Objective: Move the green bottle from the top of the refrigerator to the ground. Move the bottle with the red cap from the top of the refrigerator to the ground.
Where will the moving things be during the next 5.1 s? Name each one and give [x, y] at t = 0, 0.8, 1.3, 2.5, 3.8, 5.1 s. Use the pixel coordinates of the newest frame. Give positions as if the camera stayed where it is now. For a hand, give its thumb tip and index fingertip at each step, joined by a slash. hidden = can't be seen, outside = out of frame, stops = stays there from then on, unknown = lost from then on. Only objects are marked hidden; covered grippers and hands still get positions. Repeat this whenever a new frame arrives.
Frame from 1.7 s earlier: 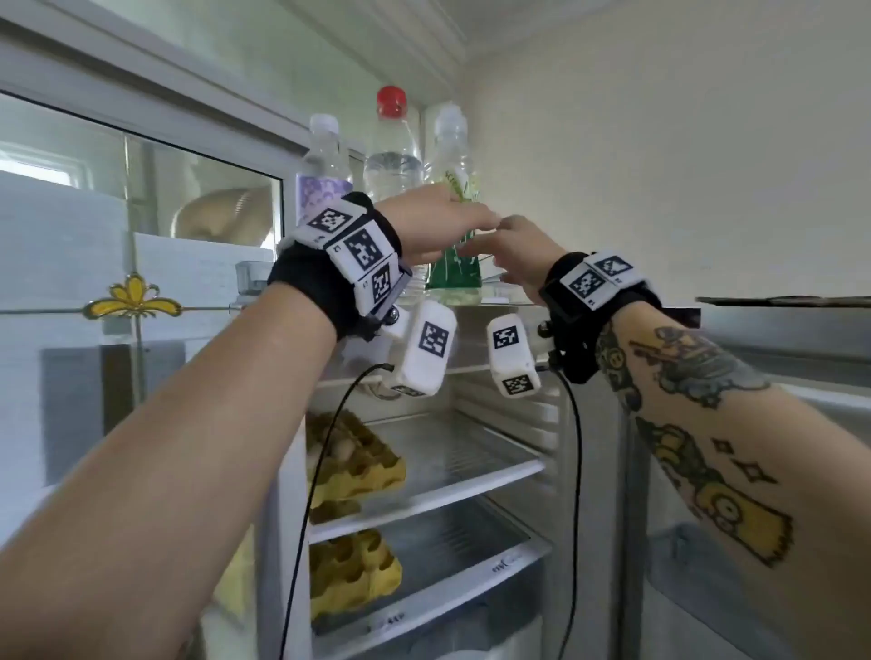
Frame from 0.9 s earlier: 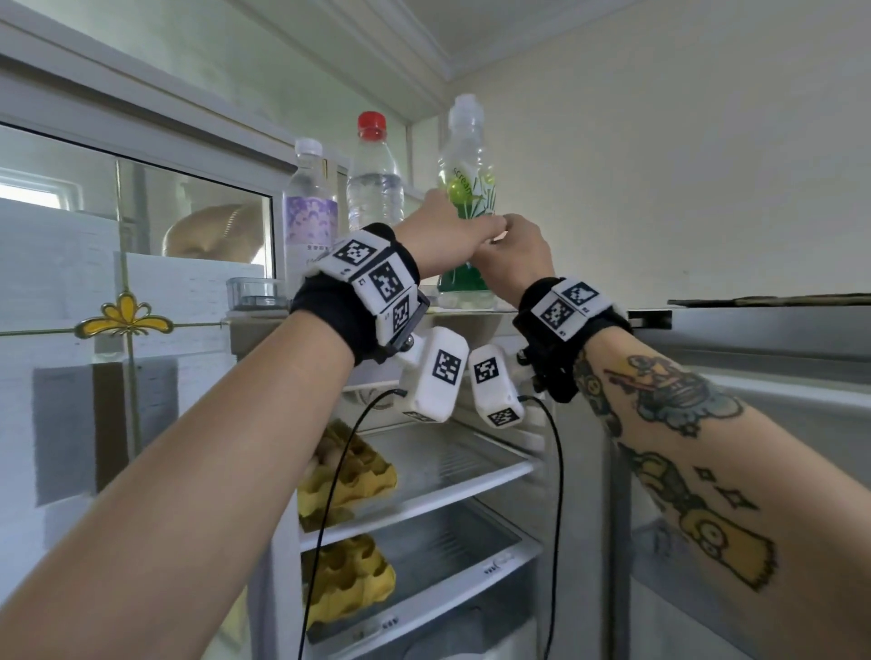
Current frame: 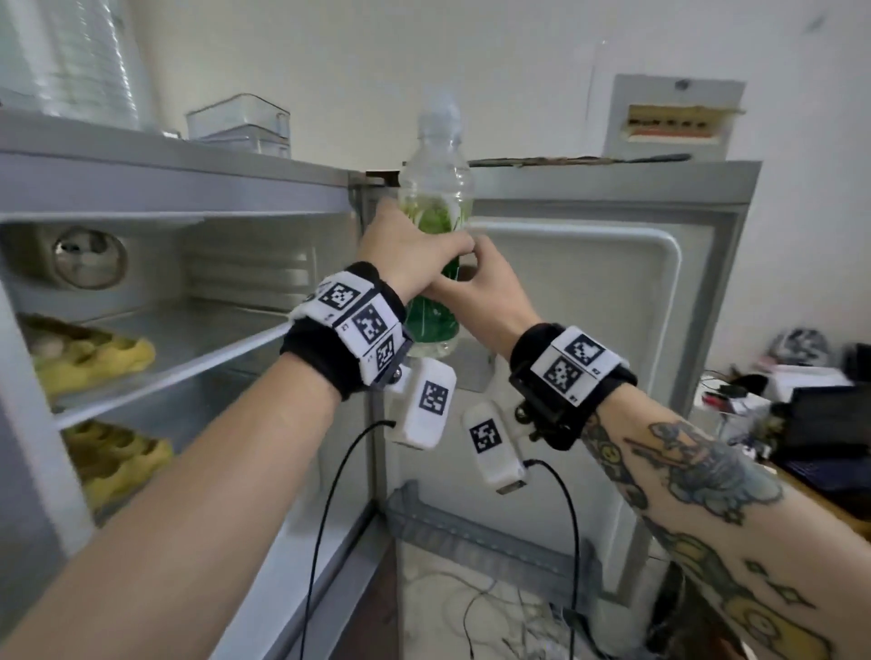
green-label bottle: [435, 225] [580, 415] [573, 483] [580, 543] hidden hidden
clear bottle with red cap: [88, 48] [88, 48] [88, 48] [88, 48] [88, 48] [321, 83]
left hand: [474, 236]/[428, 226] [602, 440]/[561, 404] [593, 498]/[559, 471] [596, 562]/[566, 521] [124, 43]/outside [360, 89]/[299, 54]
right hand: [408, 272]/[439, 249] [556, 457]/[573, 426] [558, 518]/[574, 490] [592, 566]/[596, 562] [187, 122]/[233, 88] [292, 189]/[322, 149]

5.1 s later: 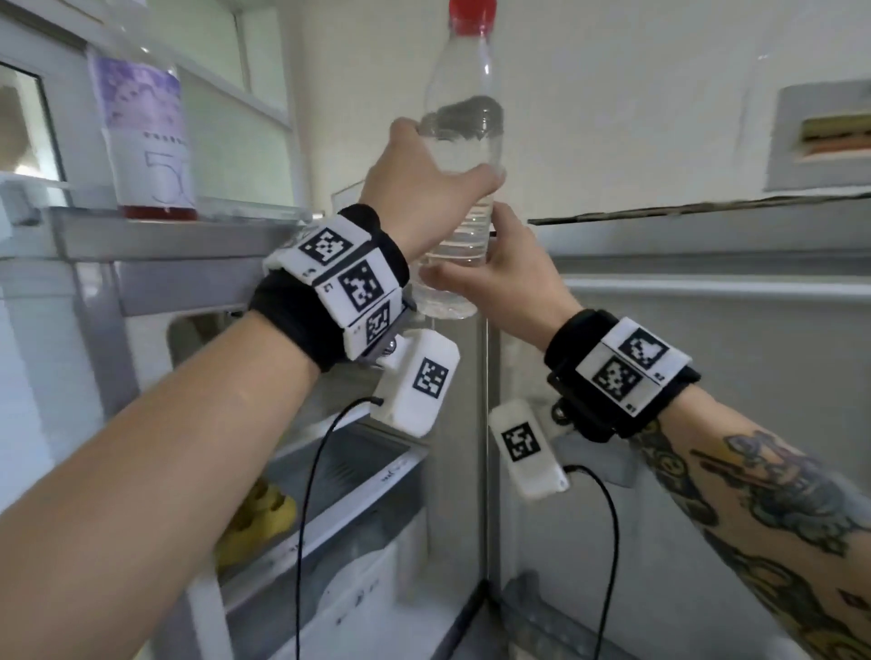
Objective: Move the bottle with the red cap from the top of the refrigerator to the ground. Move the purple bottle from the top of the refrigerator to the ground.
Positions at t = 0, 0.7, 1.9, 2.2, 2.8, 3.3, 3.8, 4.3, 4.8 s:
clear bottle with red cap: [460, 163] [662, 442] [709, 653] outside outside stops
left hand: [497, 161]/[435, 135] [712, 449]/[645, 397] outside/[703, 619] outside/[710, 637] outside/[674, 603] [545, 463]/[530, 432] [296, 178]/[271, 156] [135, 100]/[110, 119] [170, 109]/[159, 131]
right hand: [422, 270]/[453, 224] [618, 532]/[626, 451] outside/[751, 643] outside/[754, 647] outside/[756, 620] [552, 469]/[555, 438] [340, 259]/[356, 210] [186, 155]/[231, 146] [141, 155]/[153, 160]

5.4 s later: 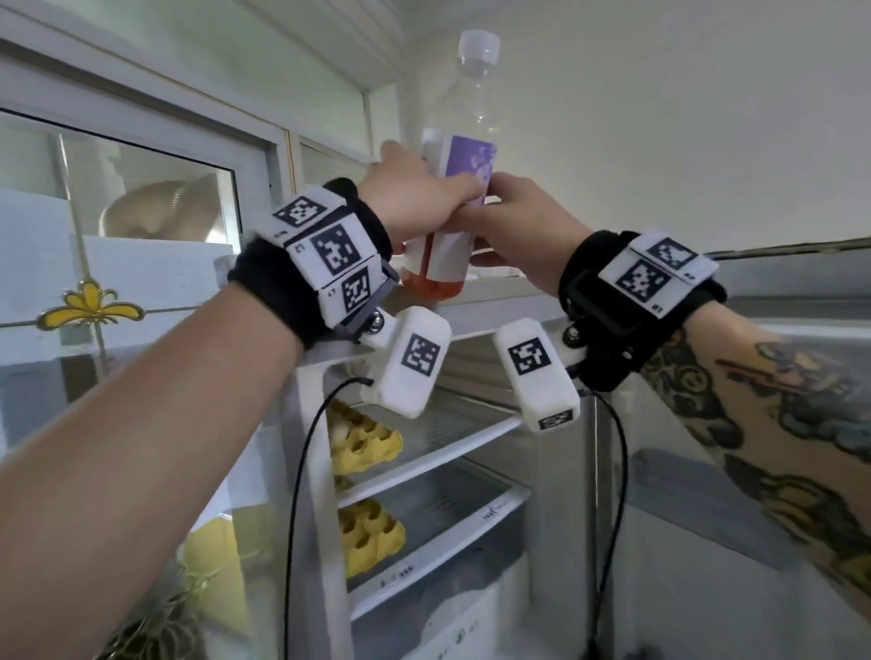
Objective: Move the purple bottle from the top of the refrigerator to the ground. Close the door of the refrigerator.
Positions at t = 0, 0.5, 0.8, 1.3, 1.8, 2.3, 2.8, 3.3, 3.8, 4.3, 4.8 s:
purple-label bottle: [453, 170] [631, 385] [718, 519] outside outside outside outside outside outside outside outside
refrigerator door: [742, 476] [742, 476] [742, 476] [742, 476] [742, 476] [742, 476] [742, 476] [742, 476] outside outside outside
left hand: [494, 170]/[419, 172] [723, 393]/[642, 385] [816, 540]/[721, 477] outside/[799, 646] outside outside outside outside outside outside outside
right hand: [432, 220]/[436, 203] [641, 442]/[626, 414] [753, 596]/[748, 575] outside outside outside outside outside outside outside outside

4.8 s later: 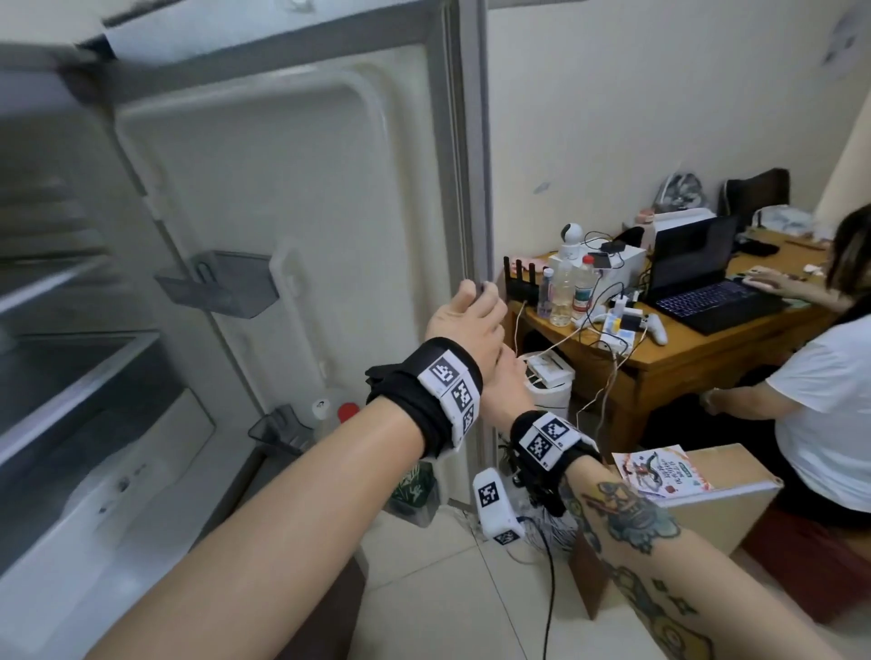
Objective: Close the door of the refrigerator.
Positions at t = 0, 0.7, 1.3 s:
refrigerator door: [327, 259] [72, 444] outside
left hand: [483, 347]/[481, 322] [164, 610]/[180, 493] outside
right hand: [455, 375]/[493, 344] [190, 587]/[260, 507] outside

